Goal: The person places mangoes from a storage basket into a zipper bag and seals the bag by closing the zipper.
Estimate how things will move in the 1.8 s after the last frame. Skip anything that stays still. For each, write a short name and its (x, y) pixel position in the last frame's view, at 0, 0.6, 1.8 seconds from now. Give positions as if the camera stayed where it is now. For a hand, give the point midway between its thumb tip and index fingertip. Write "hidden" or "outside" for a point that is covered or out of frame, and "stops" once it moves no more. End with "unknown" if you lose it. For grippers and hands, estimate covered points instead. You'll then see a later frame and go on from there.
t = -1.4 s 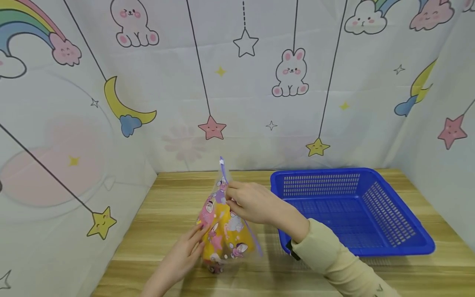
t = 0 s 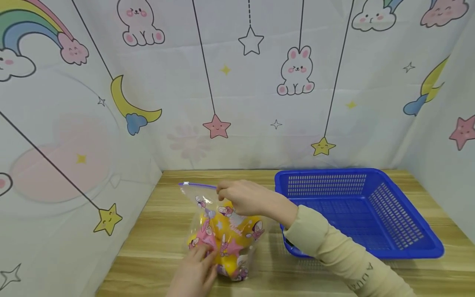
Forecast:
left hand: (215, 256) (222, 259) (234, 259)
right hand: (224, 200) (218, 197) (215, 192)

